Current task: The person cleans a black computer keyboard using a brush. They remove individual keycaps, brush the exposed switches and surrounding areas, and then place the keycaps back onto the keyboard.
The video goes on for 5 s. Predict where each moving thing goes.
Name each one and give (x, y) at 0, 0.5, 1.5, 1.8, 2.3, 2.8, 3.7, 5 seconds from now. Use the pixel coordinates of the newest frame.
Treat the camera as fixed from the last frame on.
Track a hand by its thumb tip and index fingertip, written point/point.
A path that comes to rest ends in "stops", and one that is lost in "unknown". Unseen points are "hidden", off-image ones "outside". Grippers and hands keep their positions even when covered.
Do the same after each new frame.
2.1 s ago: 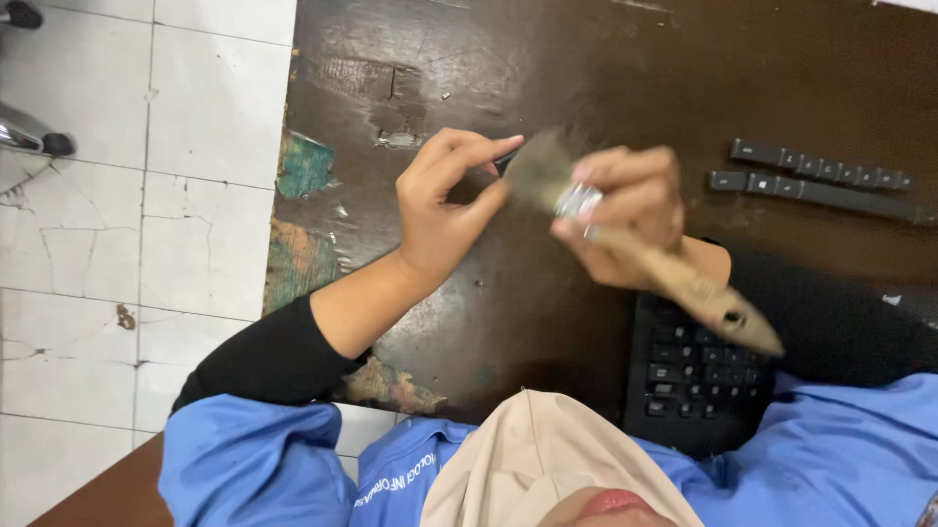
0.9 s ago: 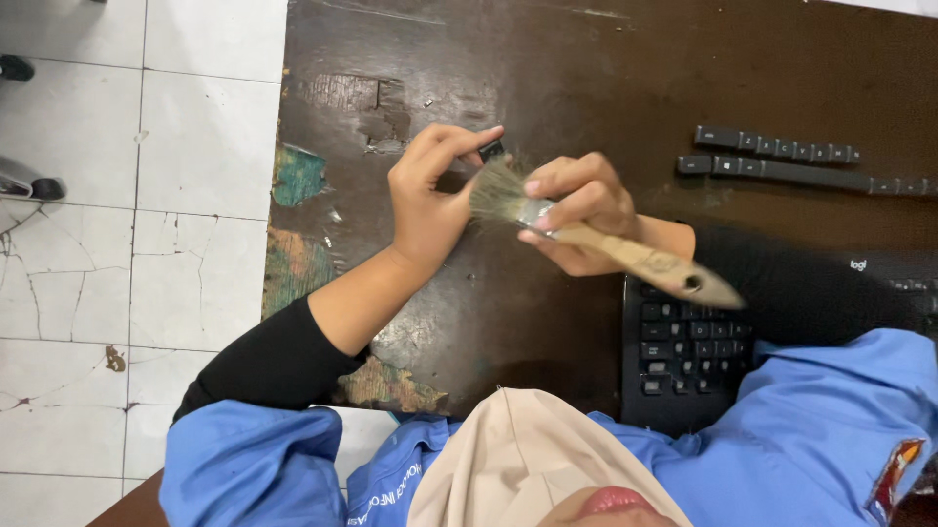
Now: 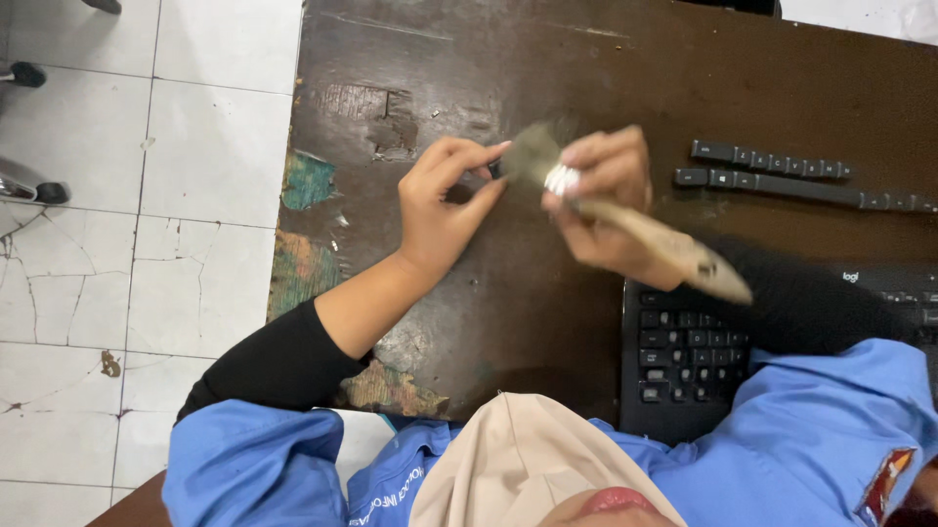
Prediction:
wooden-handled paintbrush: (616, 217) (607, 247) (625, 258) (635, 238) (627, 208) (594, 245) (805, 377) outside
small black keycap: (497, 167) (493, 174) (508, 175) (506, 173) (505, 172) (564, 204) (672, 262) (866, 359)
left hand: (504, 177)/(504, 148) (510, 179)/(510, 153) (514, 186)/(513, 156) (512, 182)/(512, 153) (509, 181)/(509, 153) (513, 176)/(516, 149) (668, 265)/(691, 249) (828, 363)/(849, 343)
right hand: (546, 200)/(580, 192) (532, 231)/(566, 228) (553, 230)/(575, 241) (558, 213)/(594, 211) (558, 190)/(591, 185) (531, 226)/(552, 221) (808, 363)/(791, 351) (870, 358)/(886, 347)

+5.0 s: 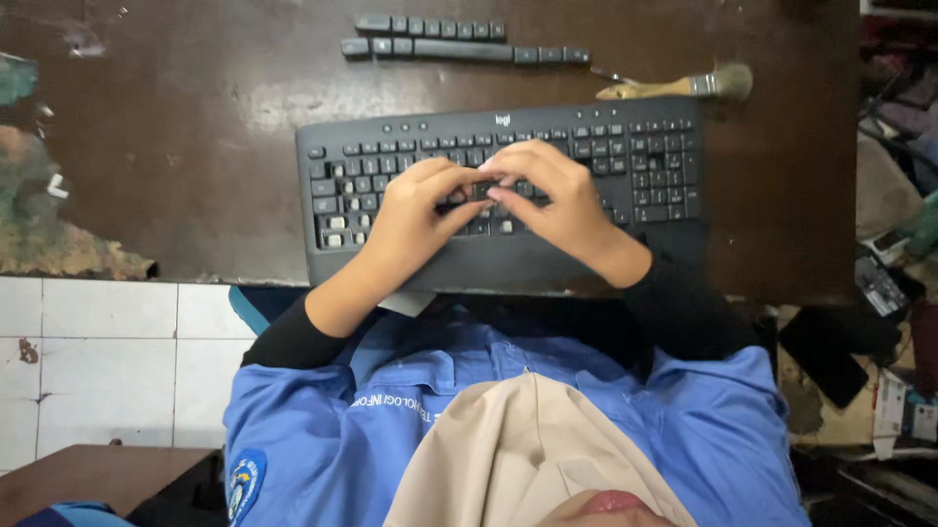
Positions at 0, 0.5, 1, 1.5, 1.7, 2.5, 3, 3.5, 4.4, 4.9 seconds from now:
wooden-handled paintbrush: (677, 88) (677, 88) (677, 88) (677, 88) (677, 88) (677, 88) (677, 88) (677, 88) (703, 80) (759, 52)
small black keycap: (487, 187) (491, 205) (491, 212) (490, 216) (494, 217) stops
small black keycap: (497, 29) (497, 29) (497, 29) (497, 29) (500, 27) (515, 20) (522, 16) (500, 206) (507, 139) (530, 127)
left hand: (483, 204)/(485, 178) (489, 223)/(491, 195) (482, 218)/(485, 200) (489, 254)/(488, 221) (497, 259)/(489, 218) (517, 297)/(506, 251) (480, 302)/(467, 278) (472, 303)/(462, 270) (505, 152)/(512, 121) (532, 141)/(535, 112)
right hand: (487, 186)/(484, 168) (499, 209)/(497, 191) (496, 213)/(490, 201) (499, 221)/(500, 209) (500, 221)/(501, 213) unknown

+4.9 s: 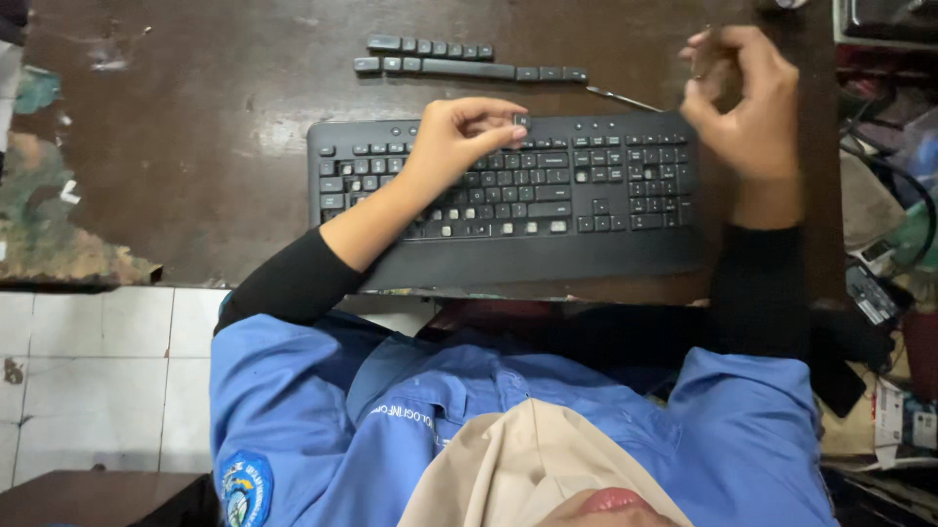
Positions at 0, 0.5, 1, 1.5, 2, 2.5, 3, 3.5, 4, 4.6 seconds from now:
wooden-handled paintbrush: (709, 66) (637, 115) (610, 193) (598, 190) (621, 165) (570, 216) (597, 165) (606, 146) (613, 153) (591, 184)
small black keycap: (520, 123) (497, 151) (492, 151) (485, 162) (498, 154) (478, 160) (491, 147) (494, 144) (494, 146) (487, 149)
left hand: (523, 138)/(524, 114) (495, 165)/(498, 140) (494, 165)/(494, 142) (497, 171)/(493, 155) (500, 166)/(493, 150) (488, 163)/(486, 147) (491, 159)/(492, 139) stops
right hand: (696, 91)/(692, 53) (573, 127)/(595, 121) (545, 179)/(578, 184) (541, 180)/(574, 181) (562, 160)/(587, 168) (542, 179)/(569, 183) (547, 152)/(573, 163) (553, 141)/(575, 141) (554, 153)/(577, 156) (541, 173)/(560, 171)

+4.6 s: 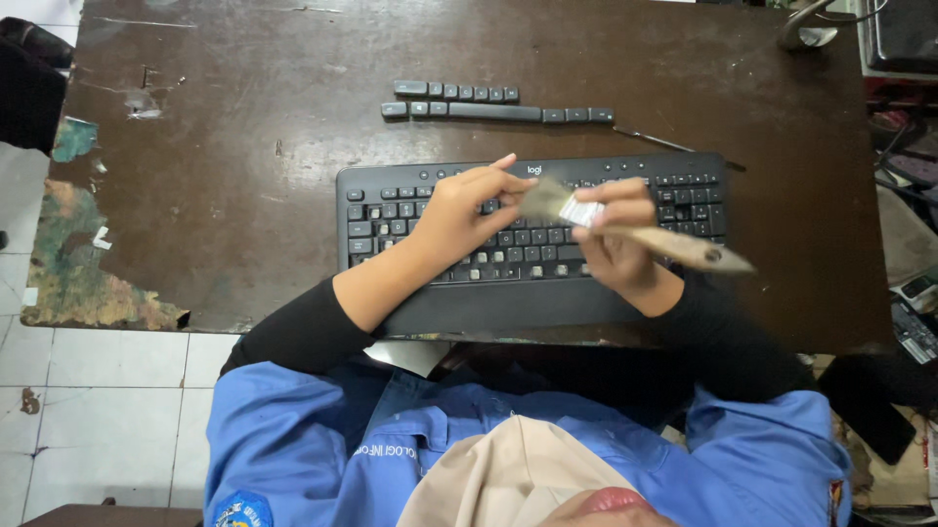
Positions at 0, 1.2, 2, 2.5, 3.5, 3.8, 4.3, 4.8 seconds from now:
wooden-handled paintbrush: (633, 231) (623, 231) (615, 261) (612, 263) (597, 266) (641, 232) (637, 237) (604, 275)
small black keycap: (523, 196) (522, 180) (522, 181) (518, 180) (514, 182) (515, 176) (519, 181) (518, 185)
left hand: (530, 204)/(533, 185) (518, 187)/(524, 171) (517, 185)/(524, 169) (514, 178)/(525, 167) (508, 177)/(539, 174) (507, 173)/(539, 165) (510, 178)/(542, 163) (513, 182)/(543, 172)
right hand: (579, 219)/(599, 218) (567, 231)/(591, 227) (569, 247)/(582, 253) (562, 248)/(574, 255) (553, 254)/(566, 257) (590, 216)/(604, 226) (587, 234)/(593, 246) (555, 260)/(565, 265)

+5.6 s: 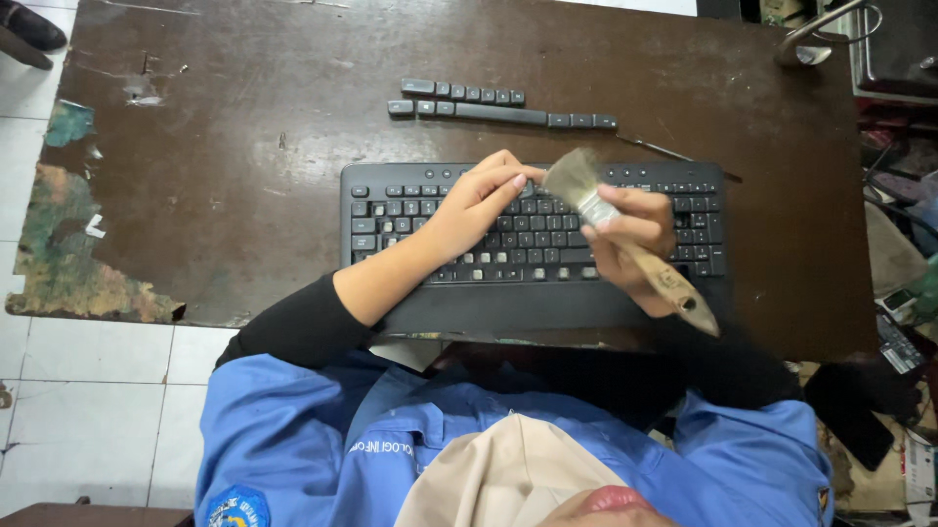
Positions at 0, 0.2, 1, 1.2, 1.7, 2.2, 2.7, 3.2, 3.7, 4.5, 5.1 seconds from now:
wooden-handled paintbrush: (630, 246) (585, 283) (628, 236) (612, 253) (618, 252) (631, 245) (644, 240) (644, 233) (632, 232) (624, 233) (647, 224)
small black keycap: (526, 184) (525, 184) (526, 180) (528, 182) (527, 201) (530, 203) (531, 198) (544, 205) (543, 202) (525, 240) (510, 271)
left hand: (521, 179)/(547, 175) (523, 181)/(551, 179) (520, 174)/(544, 167) (529, 180)/(547, 170) (530, 191)/(556, 193) (533, 187)/(552, 185) (538, 189)/(555, 185) (541, 201)/(556, 192) (540, 207)/(557, 179) (527, 195)/(554, 170) (504, 289)/(508, 260)
right hand: (585, 230)/(600, 235) (552, 264)/(558, 268) (579, 224)/(595, 226) (564, 240)/(579, 239) (576, 232)/(589, 238) (583, 234)/(600, 236) (597, 229)/(609, 233) (599, 222)/(606, 232) (591, 214)/(607, 216) (575, 219)/(591, 226) (635, 252)/(658, 209)

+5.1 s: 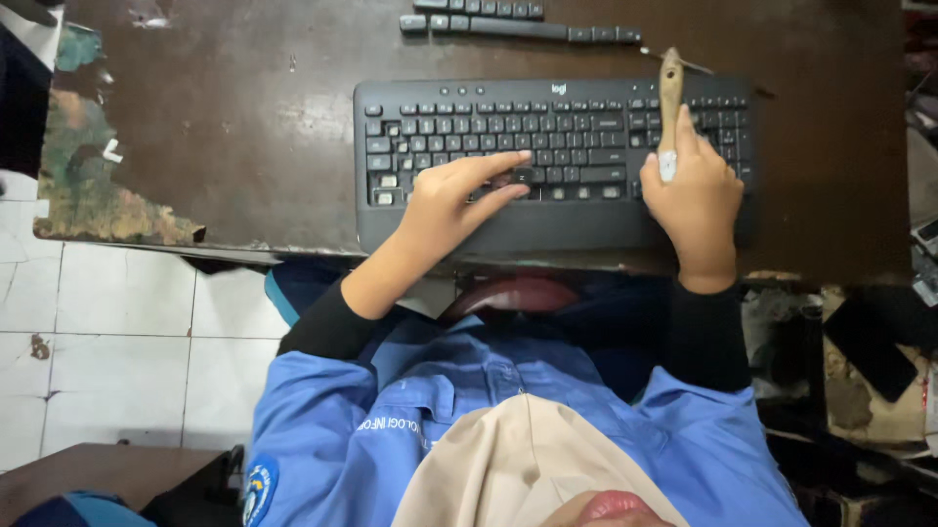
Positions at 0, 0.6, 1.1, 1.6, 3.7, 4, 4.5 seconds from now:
wooden-handled paintbrush: (670, 129) (665, 142) (665, 142) (665, 142) (710, 106) (788, 83) (648, 39)
small black keycap: (526, 174) (507, 194) (517, 178) stops
small black keycap: (535, 10) hidden hidden hidden outside (536, 39) (510, 62)
left hand: (521, 190)/(525, 156) (492, 197)/(489, 145) (502, 190)/(493, 139) (513, 205)/(514, 171) outside (531, 44)/(547, 24) (519, 73)/(521, 36)
right hand: (656, 160)/(683, 111) (508, 202)/(504, 185) (522, 184)/(521, 166) (523, 186)/(525, 168) (696, 157)/(703, 138) (737, 135)/(762, 116) (573, 43)/(572, 31)

